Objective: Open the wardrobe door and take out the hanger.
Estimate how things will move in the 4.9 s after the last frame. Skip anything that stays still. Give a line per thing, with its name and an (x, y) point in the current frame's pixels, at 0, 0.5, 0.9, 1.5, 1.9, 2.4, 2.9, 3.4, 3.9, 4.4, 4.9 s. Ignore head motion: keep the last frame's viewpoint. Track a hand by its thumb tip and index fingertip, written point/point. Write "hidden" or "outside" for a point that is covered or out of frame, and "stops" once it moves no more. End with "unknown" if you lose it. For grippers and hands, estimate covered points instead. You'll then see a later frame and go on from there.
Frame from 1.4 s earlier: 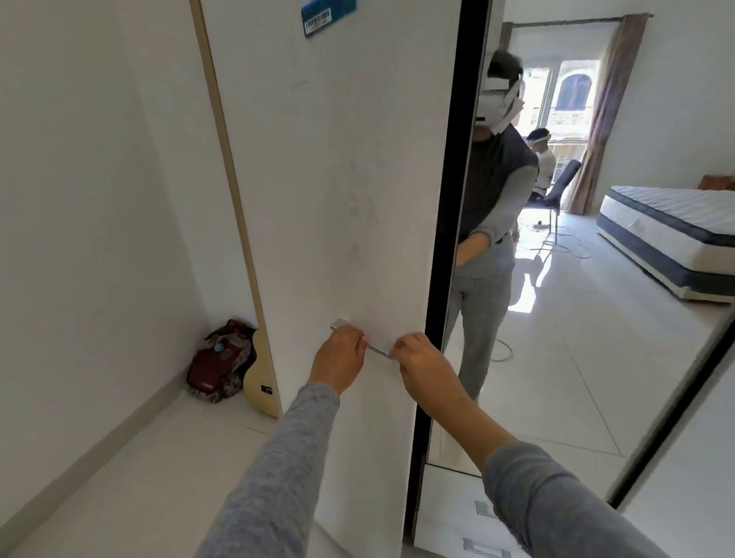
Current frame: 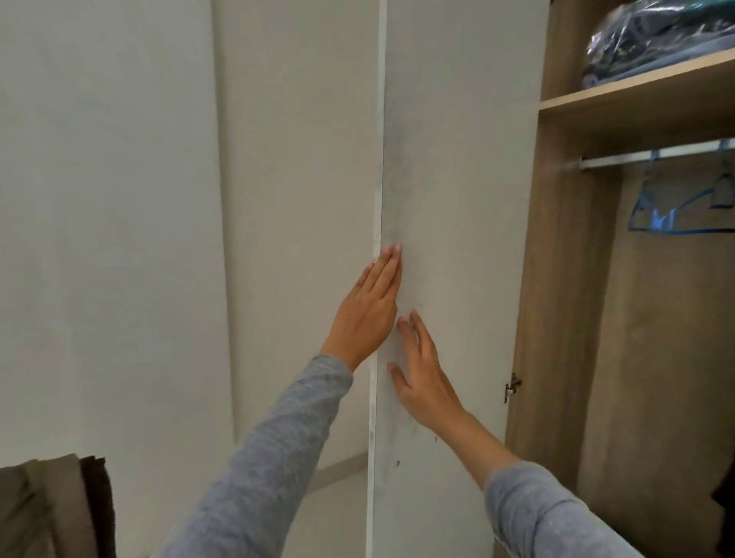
white wardrobe door: (454, 276) (438, 278) (442, 277) (424, 293) (496, 319) stops
left hand: (382, 294)/(392, 255) (348, 295)/(357, 266) (357, 294)/(360, 268) (435, 318)/(427, 293) (641, 356)/(624, 323) outside outside outside unknown
right hand: (391, 358)/(404, 313) (375, 344)/(387, 308) (388, 340)/(384, 300) (479, 348)/(473, 307) (717, 372)/(700, 332) outside outside outside unknown

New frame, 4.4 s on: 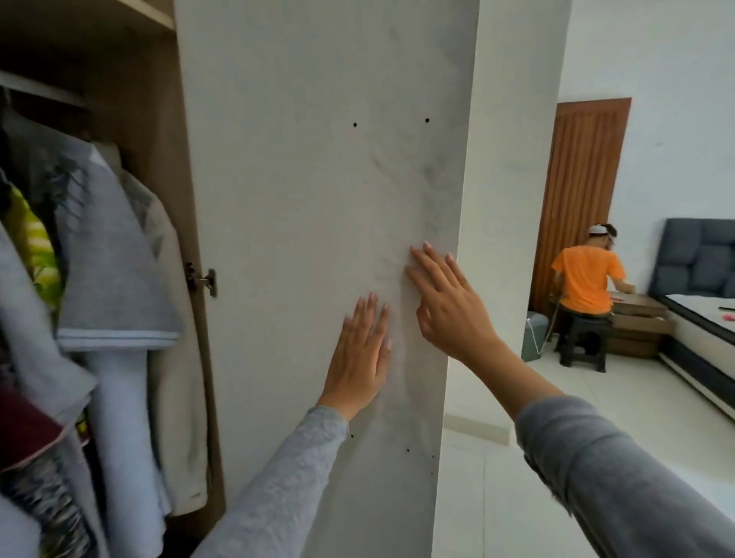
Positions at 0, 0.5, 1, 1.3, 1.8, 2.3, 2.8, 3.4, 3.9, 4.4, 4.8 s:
mirrored wardrobe door: (327, 276) (321, 282) (332, 288) (238, 461) stops
left hand: (385, 340)/(384, 302) (364, 327)/(359, 294) (339, 328)/(337, 291) (288, 331)/(282, 292) outside unknown
right hand: (428, 305)/(414, 269) (409, 310)/(406, 270) (396, 330)/(384, 289) (354, 333)/(345, 286) (88, 385)/(77, 330) outside unknown

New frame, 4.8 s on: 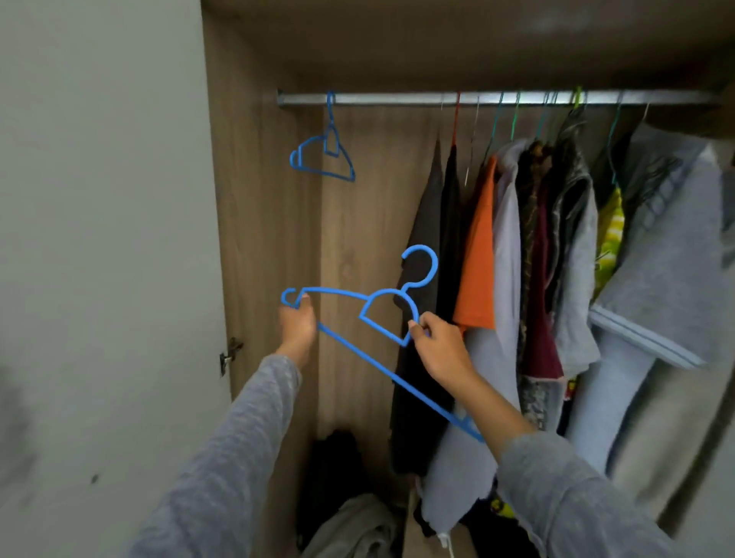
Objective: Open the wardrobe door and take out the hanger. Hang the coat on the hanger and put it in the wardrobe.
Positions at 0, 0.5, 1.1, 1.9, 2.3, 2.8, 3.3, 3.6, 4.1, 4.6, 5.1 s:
blue plastic hanger: (385, 330) (311, 491) hidden hidden hidden hidden hidden hidden hidden hidden hidden
left hand: (305, 296)/(309, 313) (253, 470)/(244, 526) unknown
right hand: (410, 322)/(423, 341) (342, 464)/(377, 488) unknown

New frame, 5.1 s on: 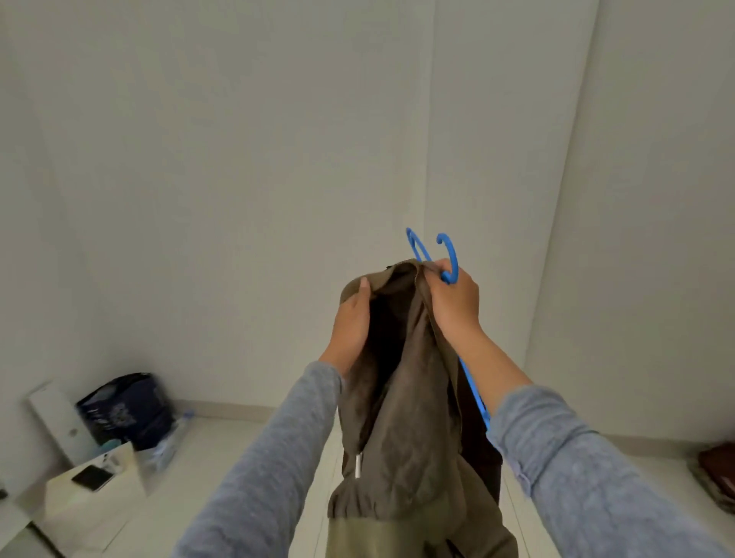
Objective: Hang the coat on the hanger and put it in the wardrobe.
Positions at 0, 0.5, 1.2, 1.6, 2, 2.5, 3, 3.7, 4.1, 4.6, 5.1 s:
blue plastic hanger: (448, 293) (559, 321) (580, 390) (576, 373) (645, 407) (585, 444) (575, 511) (527, 447) (538, 483) (532, 482) (476, 527)
brown jacket with patches: (408, 420) (499, 491) (500, 470) (516, 501) (533, 505) (489, 523) (491, 533) (476, 504) (474, 522) (479, 539) (446, 557)
left hand: (366, 277)/(383, 290) (466, 440)/(473, 421) (506, 324)/(497, 323) (473, 483)/(471, 480) (414, 435)/(424, 444) (442, 327)/(436, 350) (439, 303)/(436, 331) (484, 426)/(458, 421) (486, 392)/(487, 411) (444, 384)/(458, 383) (410, 417)/(428, 412)
right hand: (428, 261)/(421, 275) (538, 281)/(536, 289) (537, 359)/(536, 355) (560, 339)/(542, 328) (623, 348)/(610, 336) (567, 396)/(564, 393) (570, 468)/(565, 471) (523, 376)/(534, 395) (522, 404)/(531, 421) (511, 440)/(508, 429) (461, 491)/(446, 449)

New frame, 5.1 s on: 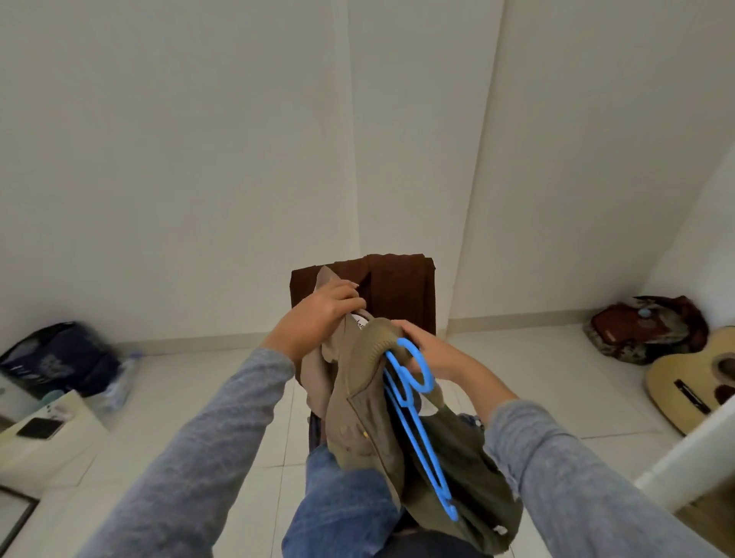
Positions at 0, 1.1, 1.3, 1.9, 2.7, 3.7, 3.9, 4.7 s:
blue plastic hanger: (404, 394) (360, 285) (350, 278) (334, 219) (293, 232) (343, 243) (353, 239) (314, 245)
brown jacket with patches: (379, 420) (354, 396) (358, 391) (343, 337) (310, 371) (352, 365) (363, 362) (350, 365)
left hand: (341, 314)/(358, 307) (311, 301)/(319, 283) (303, 295)/(300, 295) (259, 184)/(272, 185) (206, 225)/(213, 228) (320, 235)/(317, 235) (300, 209)/(307, 212) (265, 222)/(278, 222)
right hand: (392, 369)/(378, 337) (409, 252)/(417, 278) (399, 235)/(414, 261) (372, 251)/(404, 222) (371, 222)/(368, 235) (373, 246)/(370, 254) (377, 249)/(379, 245) (451, 209)/(436, 213)

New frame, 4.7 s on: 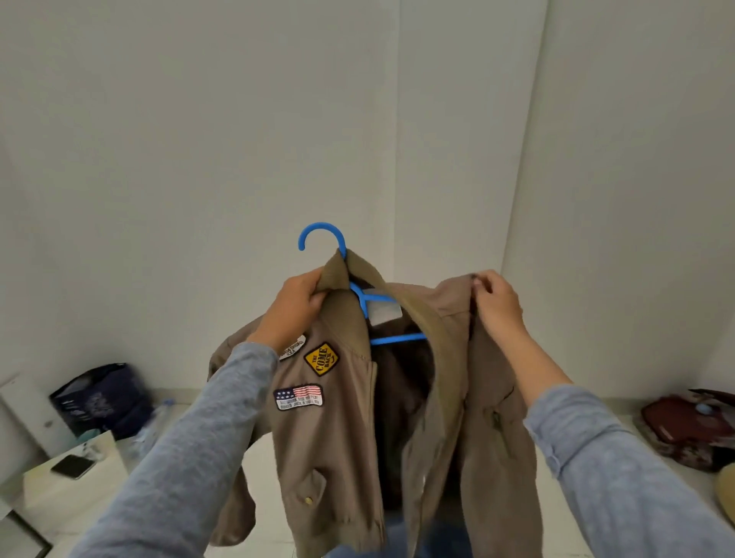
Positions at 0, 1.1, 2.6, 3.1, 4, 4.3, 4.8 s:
blue plastic hanger: (362, 305) (349, 307) (377, 310) (381, 301) (426, 295) (429, 307) (433, 320)
brown jacket with patches: (385, 414) (360, 417) (375, 424) (372, 423) (401, 408) (389, 423) (392, 437)
left hand: (327, 284)/(336, 285) (308, 287)/(315, 292) (346, 289)/(353, 289) (357, 283)/(353, 284) (347, 264)/(322, 296) (347, 275)/(326, 305) (294, 359)/(284, 360)
right hand: (478, 283)/(465, 285) (446, 299)/(436, 300) (395, 269)/(417, 292) (388, 287)/(420, 317) (419, 271)/(427, 285) (428, 226)/(419, 239) (427, 221)/(417, 240)

